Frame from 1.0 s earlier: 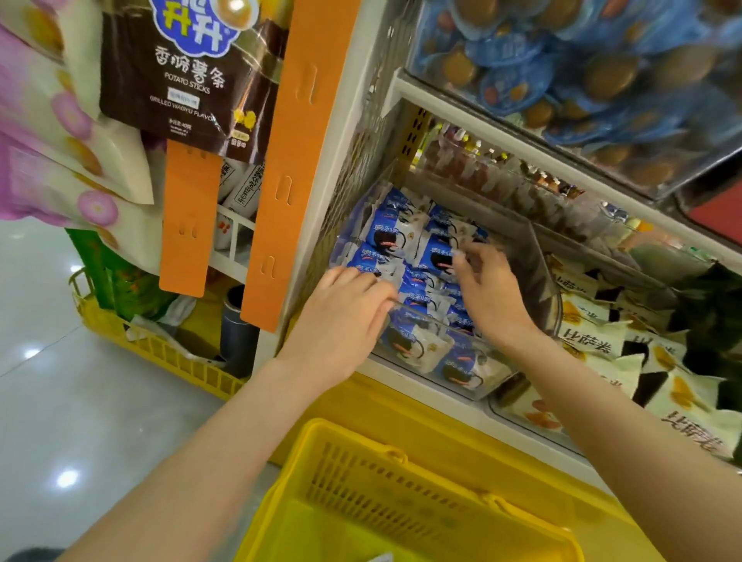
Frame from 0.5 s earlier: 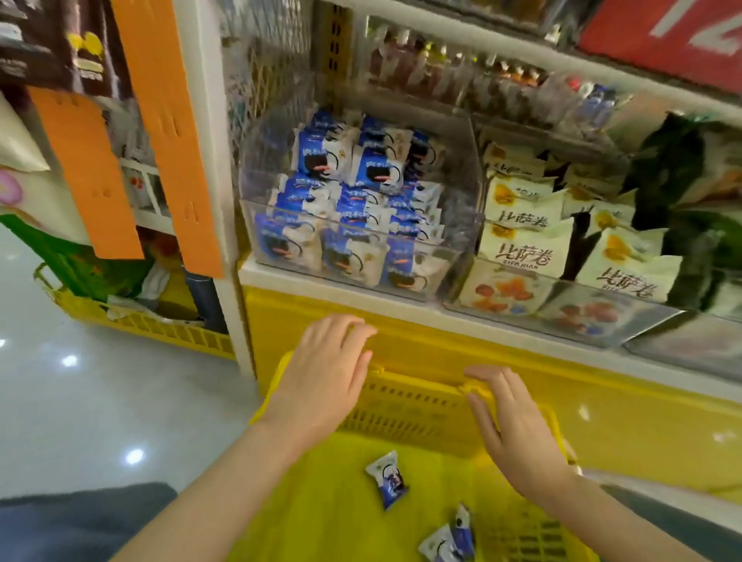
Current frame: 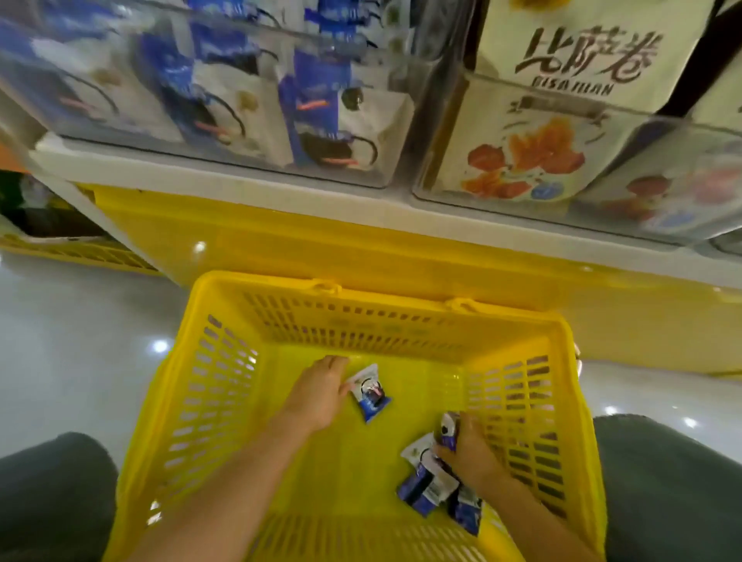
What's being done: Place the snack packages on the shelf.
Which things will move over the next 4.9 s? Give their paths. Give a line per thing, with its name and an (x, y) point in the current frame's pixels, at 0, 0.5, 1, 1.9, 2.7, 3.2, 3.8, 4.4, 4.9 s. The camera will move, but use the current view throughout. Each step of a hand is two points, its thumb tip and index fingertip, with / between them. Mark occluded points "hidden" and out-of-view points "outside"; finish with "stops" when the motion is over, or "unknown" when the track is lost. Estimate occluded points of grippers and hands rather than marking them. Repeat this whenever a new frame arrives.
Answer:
blue and white snack packet: (369, 392) (382, 418) (350, 437) (340, 424) (346, 409) (327, 384) (320, 386) (78, 324) outside
blue and white snack packet: (449, 431) (418, 444) (419, 411) hidden hidden hidden hidden hidden hidden
blue and white snack packets with barcode: (427, 477) (427, 477) (427, 477) (401, 489) (387, 458) (374, 427) (365, 428) (210, 391) outside
blue and white snack packet: (466, 510) (466, 510) (466, 510) (466, 510) (466, 510) (466, 510) (456, 509) (419, 206) outside
left hand: (352, 379)/(348, 355) (386, 430)/(373, 404) (360, 435)/(360, 424) (358, 429)/(346, 408) (391, 447)/(357, 401) (371, 438)/(361, 374) (363, 443)/(351, 384) (200, 425)/(221, 288) outside
right hand: (437, 446)/(452, 416) (400, 462)/(418, 432) (408, 425)/(417, 406) (400, 511)/(401, 462) (386, 445)/(384, 422) (454, 436)/(450, 422) (448, 501)/(443, 465) (438, 212)/(443, 146) outside

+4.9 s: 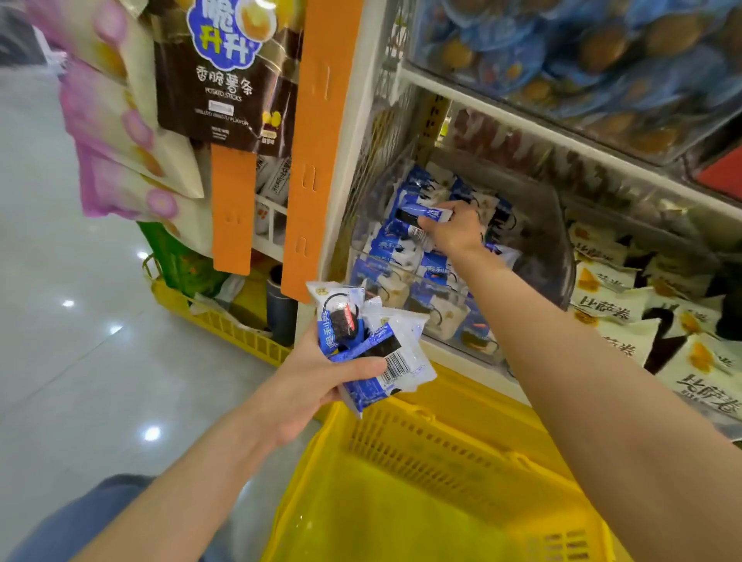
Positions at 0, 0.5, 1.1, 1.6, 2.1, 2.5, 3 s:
blue and white snack packet: (339, 316) (350, 298) (411, 185) (444, 194) (429, 229) (436, 231) (420, 256)
blue and white snack packets with barcode: (387, 358) (397, 336) (445, 229) (457, 248) (453, 283) stops
left hand: (384, 375)/(370, 317) (393, 347)/(387, 300) (450, 229)/(439, 199) (460, 198)/(453, 207) (431, 236)/(435, 209) (417, 225)/(451, 203) (411, 244)/(441, 228)
right hand: (419, 214)/(435, 205) (453, 277)/(436, 269) (481, 239)/(475, 244) (457, 227)/(457, 228) (459, 271)/(467, 260) (454, 276)/(463, 260) (466, 238)/(473, 236)

